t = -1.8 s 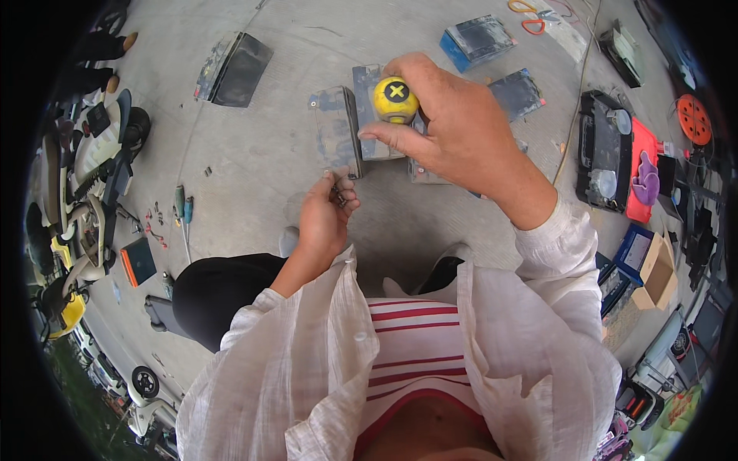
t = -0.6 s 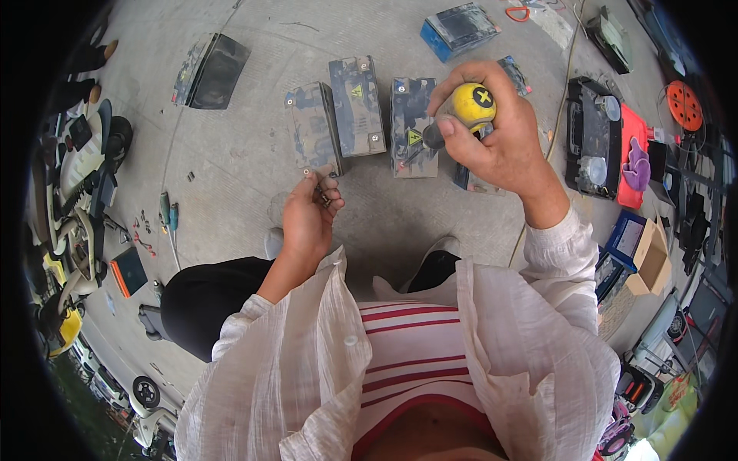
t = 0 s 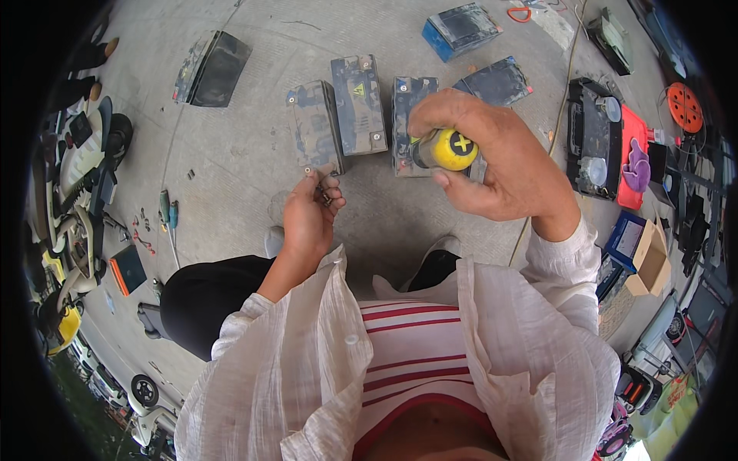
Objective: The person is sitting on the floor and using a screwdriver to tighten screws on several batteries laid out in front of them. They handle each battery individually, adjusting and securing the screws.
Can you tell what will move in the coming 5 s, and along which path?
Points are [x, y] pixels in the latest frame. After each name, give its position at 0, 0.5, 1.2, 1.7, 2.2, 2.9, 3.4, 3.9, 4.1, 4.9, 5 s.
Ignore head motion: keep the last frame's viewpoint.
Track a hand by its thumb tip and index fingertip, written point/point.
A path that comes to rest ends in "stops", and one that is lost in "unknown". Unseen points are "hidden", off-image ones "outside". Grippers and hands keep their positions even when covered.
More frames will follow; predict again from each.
yellow and black screwdriver: [441, 151] [456, 185] [455, 196] [416, 203] [431, 131] [434, 79] [430, 80] [418, 77] [374, 82] [280, 184] [282, 184]
handful of small metal screws: [324, 197] [324, 197] [325, 196] [325, 193] [323, 187] [311, 182] [310, 182] [300, 183] [297, 183] [291, 185] [292, 186]
left hand: [311, 173]/[332, 168] [312, 173]/[332, 169] [312, 173]/[333, 168] [312, 172]/[333, 166] [307, 165]/[319, 156] [289, 163]/[302, 158] [289, 161]/[304, 161] [285, 160]/[297, 156] [291, 161]/[299, 166] [306, 190]/[321, 165] [306, 189]/[320, 164]
right hand: [438, 168]/[419, 127] [469, 200]/[416, 178] [459, 201]/[419, 183] [422, 224]/[392, 189] [424, 142]/[411, 101] [503, 57]/[493, 20] [492, 57]/[482, 23] [456, 38]/[453, 30] [387, 64]/[399, 26] [297, 214]/[277, 167] [299, 217]/[280, 170]

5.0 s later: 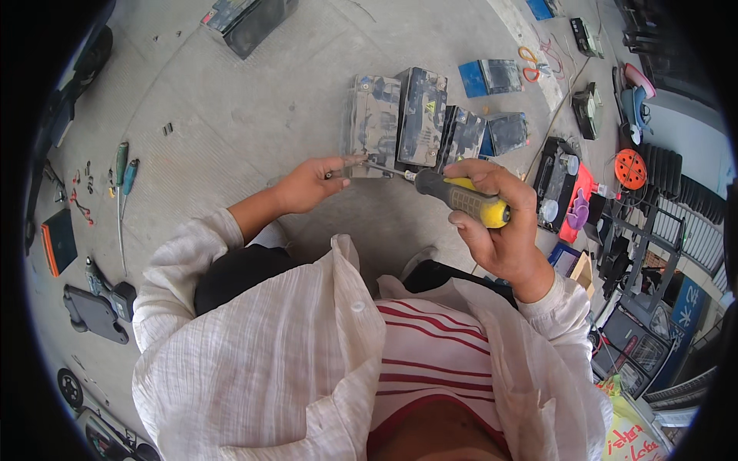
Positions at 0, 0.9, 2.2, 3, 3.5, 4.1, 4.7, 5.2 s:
yellow and black screwdriver: [444, 189] [424, 186] [429, 180] [427, 183] [433, 178] stops
handful of small metal screws: [329, 175] hidden [313, 154] [308, 164] stops
left hand: [347, 183]/[367, 160] [342, 176]/[360, 161] [309, 140]/[328, 132] [310, 149]/[325, 140] stops
right hand: [443, 222]/[469, 181] [440, 220]/[447, 175] [443, 222]/[452, 168] [433, 221]/[452, 166] [463, 207]/[461, 162] [435, 210]/[457, 168] [447, 207]/[468, 157] [447, 213]/[459, 166]

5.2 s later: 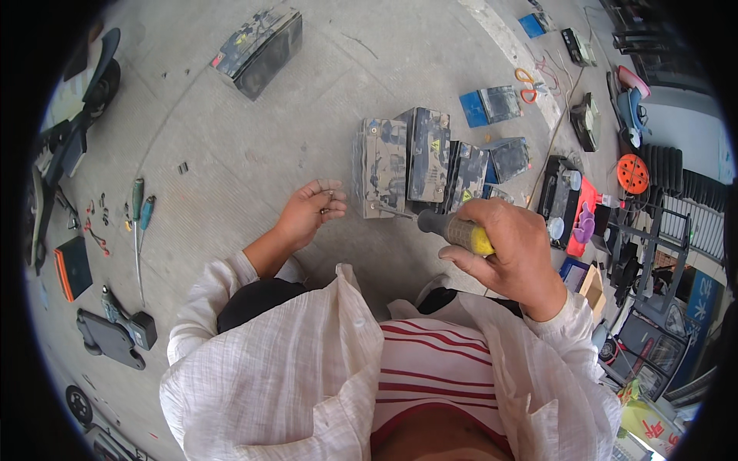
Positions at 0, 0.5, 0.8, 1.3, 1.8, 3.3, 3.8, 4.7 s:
yellow and black screwdriver: [442, 226] [437, 228] [440, 227] [439, 226] [446, 217] [438, 231] [435, 232] [453, 196]
left hand: [329, 196]/[340, 186] [327, 187]/[336, 186] [329, 190]/[337, 185] [328, 188]/[335, 187] [326, 190]/[336, 184] [325, 184]/[331, 187] [323, 182]/[329, 189] [320, 169]/[326, 177]
right hand: [456, 255]/[465, 214] [432, 267]/[459, 218] [441, 261]/[459, 213] [450, 252]/[465, 210] [449, 247]/[472, 200] [441, 261]/[462, 216] [444, 263]/[454, 221] [481, 216]/[499, 180]

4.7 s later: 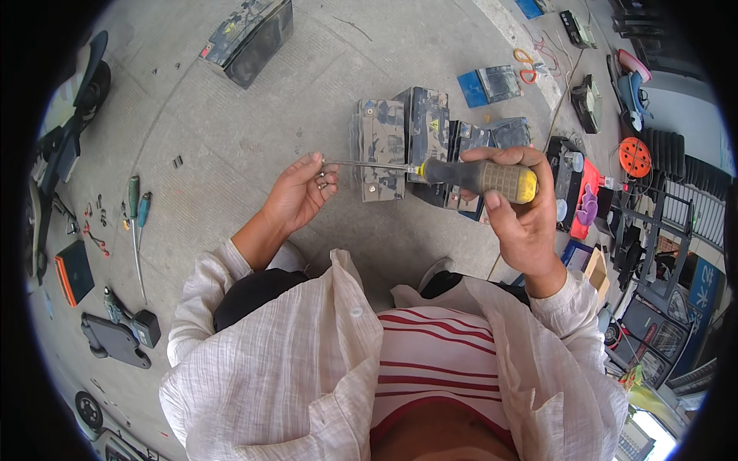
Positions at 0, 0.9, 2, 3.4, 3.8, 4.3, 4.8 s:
yellow and black screwdriver: [454, 174] [479, 128] [407, 97] [414, 60] [430, 68] [441, 67] [442, 56]
dusty black battery with red terminal: [248, 40] [248, 40] [248, 40] [248, 40] [248, 40] [253, 38] [267, 39]
left hand: [315, 153]/[321, 161] [354, 121]/[358, 123] [361, 125]/[368, 111] [367, 115]/[369, 109] [255, 48]/[217, 38] [236, 69]/[210, 57] [269, 63]/[233, 75]
right hand: [484, 194]/[502, 156] [506, 137]/[518, 110] [436, 122]/[410, 94] [406, 75]/[434, 37] [418, 72]/[462, 50] [428, 64]/[471, 54] [430, 42]/[467, 38]

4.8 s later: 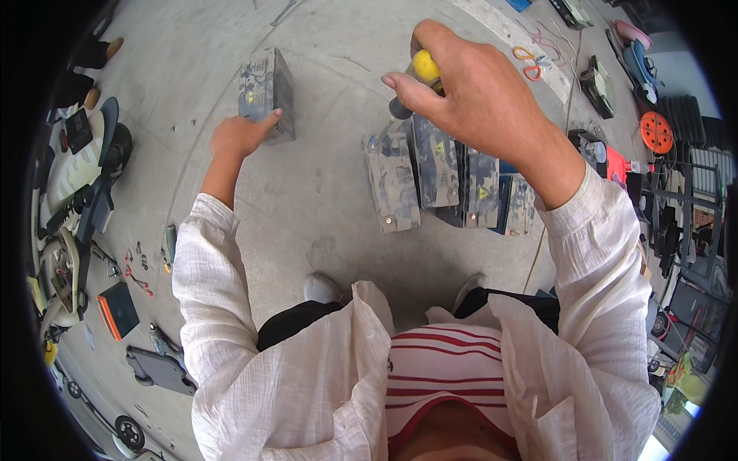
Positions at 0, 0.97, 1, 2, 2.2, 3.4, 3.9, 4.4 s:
yellow and black screwdriver: [409, 92] [412, 87] [411, 88] [410, 114] [397, 123] [394, 128] [405, 126] [385, 132]
handful of small metal screws: hidden hidden hidden [299, 206] [308, 214] [316, 218] stops
dusty black battery with red terminal: [265, 93] [277, 122] [280, 129] [347, 204] stops
left hand: [273, 115]/[244, 130] [255, 80]/[287, 86] [259, 86]/[292, 91] [296, 190]/[299, 180] [303, 197]/[310, 187] [308, 195]/[323, 185] stops
right hand: [393, 82]/[430, 65] [410, 88]/[435, 67] [408, 85]/[435, 66] [407, 123]/[431, 91] [390, 129]/[408, 87] [398, 127]/[403, 87] [419, 128]/[414, 87] [383, 145]/[396, 92]

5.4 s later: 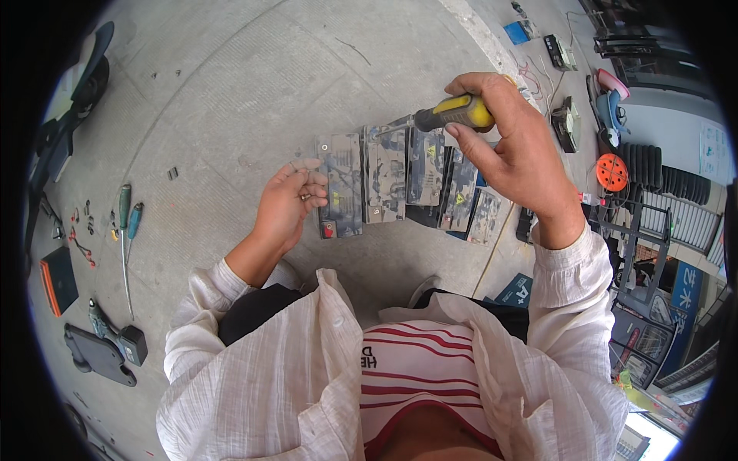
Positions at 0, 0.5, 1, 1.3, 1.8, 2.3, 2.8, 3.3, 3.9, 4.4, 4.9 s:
yellow and black screwdriver: [441, 116] [451, 114] [443, 122] [444, 120] [450, 116] [447, 119] [453, 120] [446, 125] stops
left hand: [304, 171]/[318, 164] [305, 172]/[320, 165] [306, 173]/[321, 165] [305, 172]/[319, 165] [300, 170]/[310, 168] [299, 169]/[312, 165] [305, 169]/[316, 166] [306, 167]/[312, 167] [304, 165]/[309, 167] [301, 163]/[309, 168] [297, 164]/[302, 171]
right hand: [437, 123]/[470, 95] [462, 121]/[476, 91] [444, 130]/[459, 91] [444, 129]/[465, 93] [454, 124]/[481, 96] [443, 132]/[480, 107] [457, 124]/[486, 104] [447, 137]/[479, 110] [450, 128]/[485, 107] [453, 130]/[475, 105] [451, 126]/[473, 97]

